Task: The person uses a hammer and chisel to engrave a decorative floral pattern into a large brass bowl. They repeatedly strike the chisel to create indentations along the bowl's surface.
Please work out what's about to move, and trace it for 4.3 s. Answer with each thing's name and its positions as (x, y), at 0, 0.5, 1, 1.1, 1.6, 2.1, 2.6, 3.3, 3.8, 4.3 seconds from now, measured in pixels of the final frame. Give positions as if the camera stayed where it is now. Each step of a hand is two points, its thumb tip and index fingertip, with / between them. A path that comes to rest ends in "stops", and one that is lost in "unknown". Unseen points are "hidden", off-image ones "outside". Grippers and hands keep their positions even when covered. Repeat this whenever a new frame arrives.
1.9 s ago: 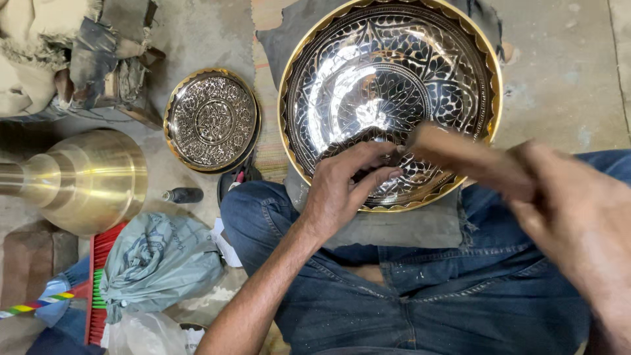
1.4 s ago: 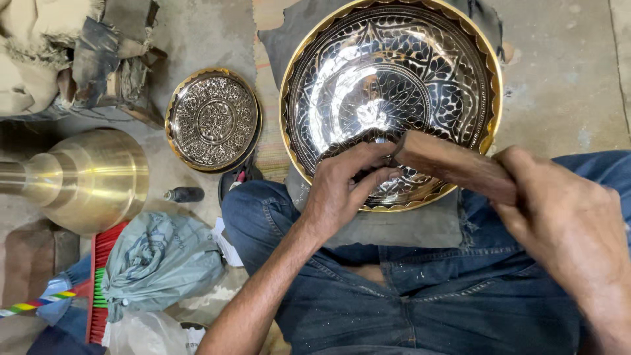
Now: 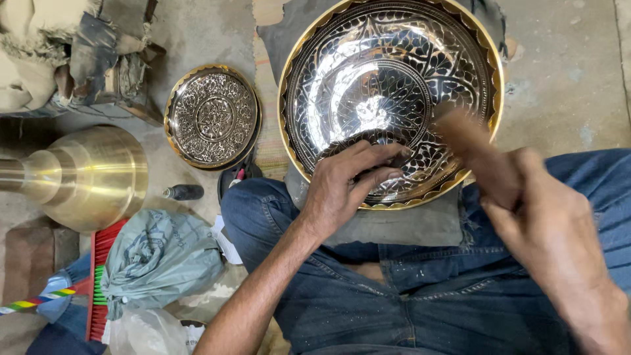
large engraved brass bowl: (390, 101) (390, 101) (390, 101) (389, 99) (375, 101) stops
wooden stick mallet: (478, 156) (460, 167) (497, 142) (504, 127) (480, 99) (473, 125) (465, 133) (474, 118) (462, 140) (483, 114)
small metal chisel: (398, 160) (397, 162) (374, 152) (354, 136) (389, 146) stops
left hand: (392, 176)/(398, 148) (393, 177)/(395, 145) (382, 163)/(388, 143) (358, 151)/(354, 124) (397, 159)/(390, 130) (398, 159)/(395, 132) stops
right hand: (489, 201)/(514, 168) (493, 200)/(505, 173) (484, 183)/(521, 154) (480, 173)/(513, 168) (472, 145)/(501, 111) (512, 157)/(515, 120) (506, 153)/(518, 130) (495, 158)/(506, 123) (502, 158)/(512, 136) (500, 158)/(514, 133)

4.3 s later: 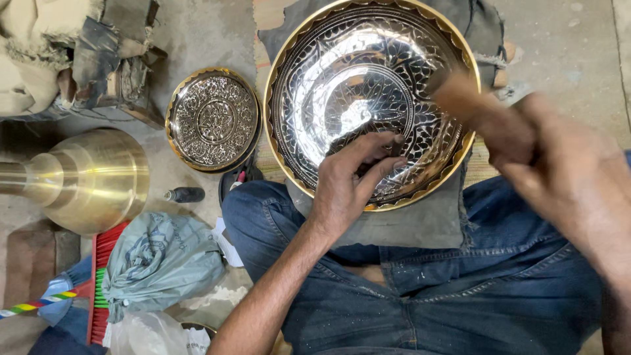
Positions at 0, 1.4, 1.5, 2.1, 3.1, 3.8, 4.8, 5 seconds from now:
large engraved brass bowl: (372, 103) (372, 103) (372, 103) (373, 103) (393, 106) stops
wooden stick mallet: (483, 116) (476, 127) (471, 127) (504, 108) (506, 102) (506, 123) (496, 135) (551, 82)
small metal chisel: (393, 149) (393, 149) (393, 150) (385, 151) (425, 140) (430, 140) (423, 145) (431, 140)
left hand: (397, 164)/(395, 136) (392, 166)/(391, 141) (394, 165)/(394, 141) (389, 164)/(386, 141) (434, 156)/(427, 128) stops
right hand: (500, 161)/(514, 135) (503, 155)/(517, 133) (500, 155)/(515, 131) (475, 153)/(511, 132) (497, 156)/(525, 125) (547, 149)/(553, 123) (539, 151)/(550, 133) (540, 130)/(563, 107)

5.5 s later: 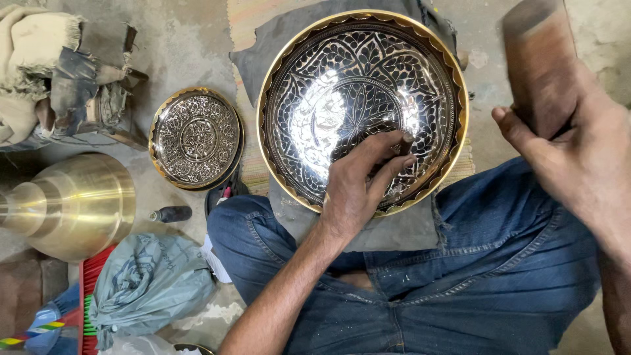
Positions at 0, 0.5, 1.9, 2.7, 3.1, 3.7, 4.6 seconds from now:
large engraved brass bowl: (362, 113) (362, 113) (362, 113) (362, 113) (367, 133) (372, 132) (365, 124)
wooden stick mallet: (541, 67) (493, 103) (472, 122) (550, 83) (524, 127) (535, 136) (490, 104)
small metal chisel: (404, 147) (405, 152) (406, 155) (238, 177) (249, 196) (254, 196) (247, 191)
left hand: (405, 164)/(402, 138) (406, 169)/(404, 144) (407, 168)/(405, 139) (251, 173)/(227, 162) (259, 189)/(238, 187) (266, 189)/(245, 186) (256, 178)/(233, 170)
right hand: (501, 115)/(536, 72) (498, 142)/(515, 121) (491, 142)/(502, 120) (491, 116)/(510, 107) (475, 147)/(497, 136) (479, 147)/(498, 130) (460, 136)/(476, 94)

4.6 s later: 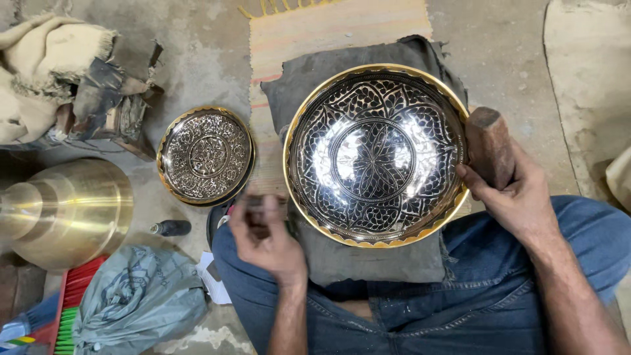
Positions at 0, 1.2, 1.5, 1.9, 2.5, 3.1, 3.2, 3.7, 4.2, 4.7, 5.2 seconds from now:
wooden stick mallet: (490, 148) (520, 171) (485, 171) (484, 170) (491, 164) (435, 146) (435, 151) (435, 155) (436, 157) (445, 134) (441, 161)
small metal chisel: (258, 209) (261, 184) (277, 168) (335, 181) (371, 175) (377, 179) (375, 178) (374, 183) (373, 182) (379, 179) (379, 178)
left hand: (269, 197)/(247, 187) (274, 172)/(273, 173) (287, 159)/(286, 162) (341, 192)/(340, 177) (383, 183)/(370, 165) (386, 189)/(377, 172) stops
right hand: (463, 174)/(477, 139) (474, 176)/(485, 185) (452, 185)/(459, 187) (452, 185)/(463, 178) (460, 179)/(470, 175) (477, 160)/(463, 117) (469, 159)/(460, 120) (474, 155)/(480, 124) (482, 155)/(482, 133) (478, 164)/(483, 138) (484, 166)/(492, 145)

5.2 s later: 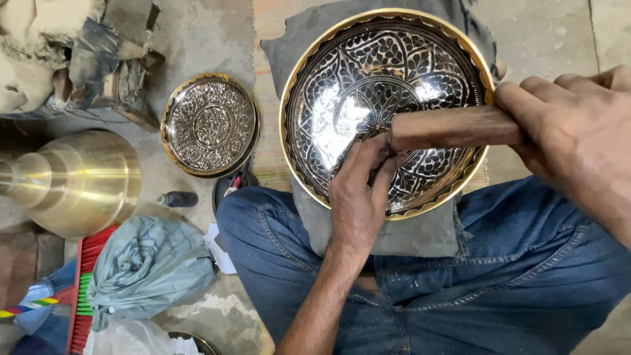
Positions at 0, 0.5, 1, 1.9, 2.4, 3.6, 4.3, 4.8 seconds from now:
wooden stick mallet: (458, 128) (459, 130) (480, 107) (475, 116) (453, 141) (470, 119) (457, 158) (465, 148)
small metal chisel: (388, 147) (386, 151) (391, 153) (393, 151) (387, 154) (392, 155) (388, 162) (394, 160)
left hand: (394, 160)/(388, 138) (393, 160)/(388, 139) (396, 165)/(391, 144) (397, 166)/(392, 141) (394, 165)/(393, 140) (394, 171)/(392, 149) (394, 171)/(392, 144) (394, 176)/(397, 148)
right hand: (507, 134)/(519, 110) (505, 143)/(510, 115) (509, 134)/(519, 100) (507, 153)/(516, 128) (504, 154)/(514, 127) (499, 156)/(510, 137) (508, 177)/(517, 154) (505, 186)/(518, 156)

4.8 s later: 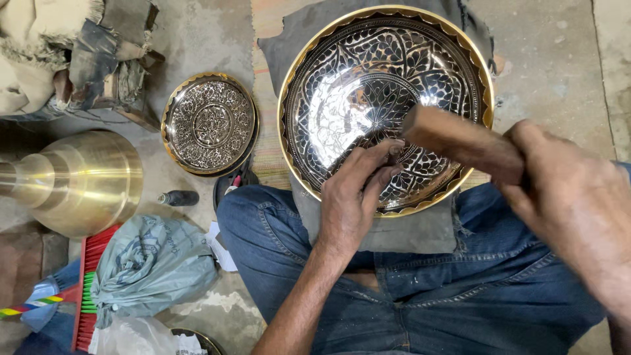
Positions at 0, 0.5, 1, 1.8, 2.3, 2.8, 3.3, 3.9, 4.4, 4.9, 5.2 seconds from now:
wooden stick mallet: (464, 144) (457, 156) (468, 127) (559, 81) (480, 122) (467, 138) (456, 155) (459, 156) (458, 153) (449, 143) (460, 124)
left hand: (393, 173)/(396, 144) (386, 164)/(383, 138) (390, 165)/(388, 138) (389, 165)/(384, 138) (389, 165)/(386, 138) (389, 166)/(388, 139) (388, 166)/(389, 139) (388, 165)/(390, 133) (389, 170)/(390, 139) (384, 162)/(379, 132) (383, 163)/(381, 135)
right hand: (505, 181)/(517, 151) (501, 182)/(503, 144) (499, 163)/(509, 140) (504, 143)/(533, 122) (503, 162)/(515, 137) (499, 174)/(514, 147) (501, 180)/(515, 155) (499, 180)/(515, 156) (500, 184)/(517, 159) (498, 167)/(504, 140) (501, 158)/(516, 131)

